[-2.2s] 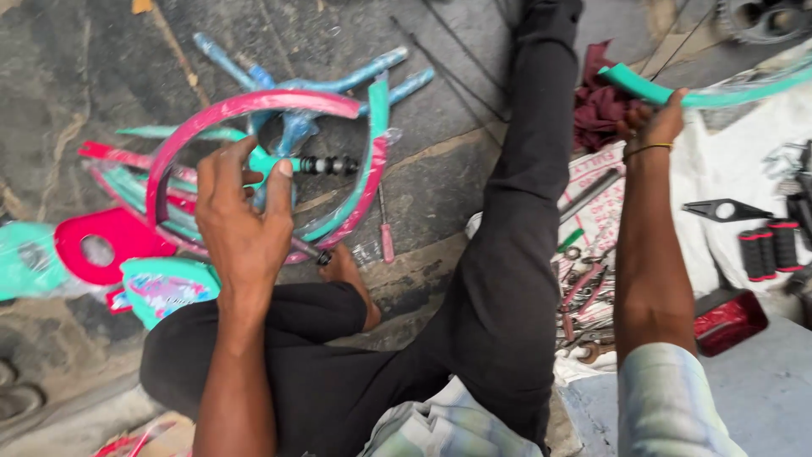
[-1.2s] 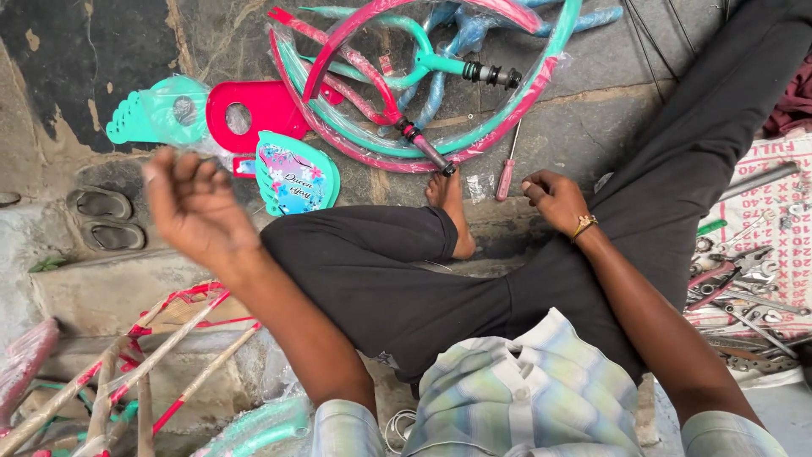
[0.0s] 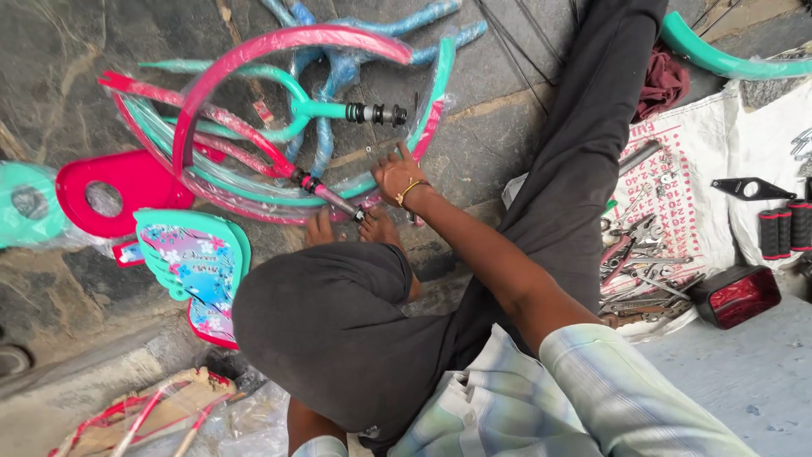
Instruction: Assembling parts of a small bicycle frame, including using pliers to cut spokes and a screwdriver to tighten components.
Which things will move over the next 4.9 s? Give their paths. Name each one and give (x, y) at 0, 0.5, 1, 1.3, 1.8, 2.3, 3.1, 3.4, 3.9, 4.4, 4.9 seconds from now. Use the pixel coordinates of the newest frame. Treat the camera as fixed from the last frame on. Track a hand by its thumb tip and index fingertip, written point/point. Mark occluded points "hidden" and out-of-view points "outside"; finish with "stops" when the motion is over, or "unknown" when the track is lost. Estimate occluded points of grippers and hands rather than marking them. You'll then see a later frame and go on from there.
teal mudguard with logo sticker: (349, 192) (430, 209) (608, 296) outside (533, 288) (509, 379) hidden outside (488, 313) (493, 229) (471, 241)
left hand: (345, 244)/(333, 223) (314, 245)/(299, 232) (239, 296)/(236, 290) (139, 380)/(146, 360) outside/(638, 456) outside outside outside/(757, 412) (385, 142)/(440, 97) (511, 331)/(505, 299) (508, 310)/(502, 293)
right hand: (382, 185)/(377, 168) (469, 188)/(474, 175) (810, 119)/outside (760, 180)/(768, 192) (574, 222)/(565, 233) (568, 263)/(557, 275) outside/(694, 395) outside/(757, 358) (512, 375)/(518, 333) (565, 303)/(520, 306) (543, 318)/(520, 321)

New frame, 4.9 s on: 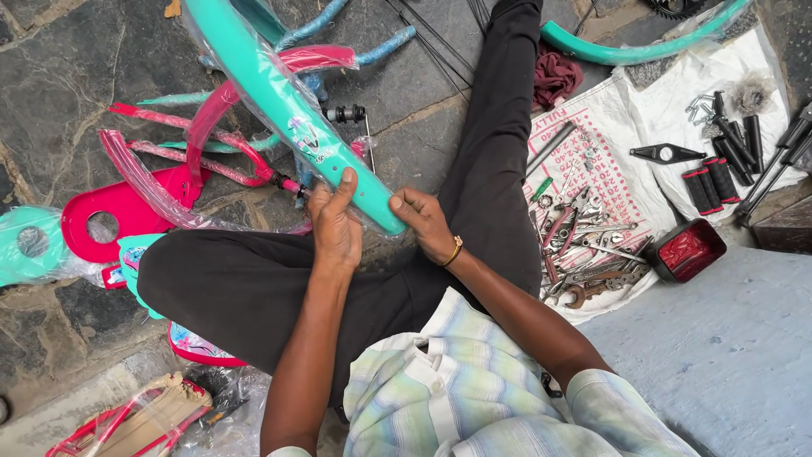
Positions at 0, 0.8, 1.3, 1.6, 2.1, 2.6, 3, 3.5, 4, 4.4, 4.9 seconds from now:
teal mudguard with logo sticker: (279, 102) (322, 138) (285, 212) (294, 193) (317, 169) (376, 202) (345, 132) (327, 125) (357, 136) (371, 120) (391, 114)
thin metal poking tool: hidden hidden hidden hidden hidden hidden (539, 237) (420, 235) (424, 245) (426, 251) hidden
left hand: (345, 172)/(347, 168) (341, 197)/(343, 186) (238, 206)/(252, 203) (291, 228)/(296, 222) (317, 212)/(328, 214) (349, 194)/(360, 185) (370, 202)/(377, 199) (384, 212)/(394, 215) (400, 215)/(407, 222) (411, 216)/(416, 219) (415, 214)/(417, 217)
right hand: (400, 197)/(394, 213) (562, 206)/(559, 201) (559, 245)/(562, 247) (547, 219)/(547, 222) (552, 237)/(553, 237) (573, 282)/(571, 279) (530, 264)/(534, 256) (435, 248)/(433, 236) (416, 247)/(422, 248) (426, 251)/(431, 244) (427, 248)/(432, 240)

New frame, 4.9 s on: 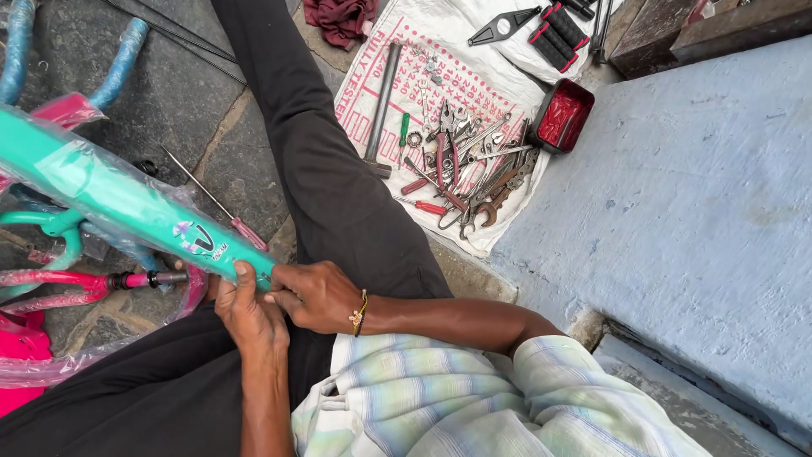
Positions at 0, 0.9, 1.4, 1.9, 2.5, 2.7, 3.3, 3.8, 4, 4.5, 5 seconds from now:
teal mudguard with logo sticker: (114, 197) (134, 109) (172, 139) stops
small bolt with washer: hidden hidden hidden hidden (257, 235) (249, 240) (252, 241) (250, 252) (247, 250) (239, 246) (292, 174)
left hand: (240, 265)/(249, 261) (237, 240)/(223, 246) (220, 249)/(210, 242) (225, 264)/(218, 260) (257, 239)/(253, 230) (246, 239)/(245, 232) (237, 235)/(249, 236) (225, 237)/(247, 243) (225, 238)/(247, 242) (232, 249)/(238, 243) (297, 260)/(293, 245)
right hand: (269, 292)/(271, 281) (433, 101)/(433, 101) (432, 110)/(436, 102) (429, 97)/(436, 95) (265, 238)/(253, 221) (256, 247)/(243, 235) (252, 244)/(249, 237) (246, 248)/(243, 243) (244, 249)/(242, 245) (237, 252)/(235, 239) (285, 175)/(284, 169)

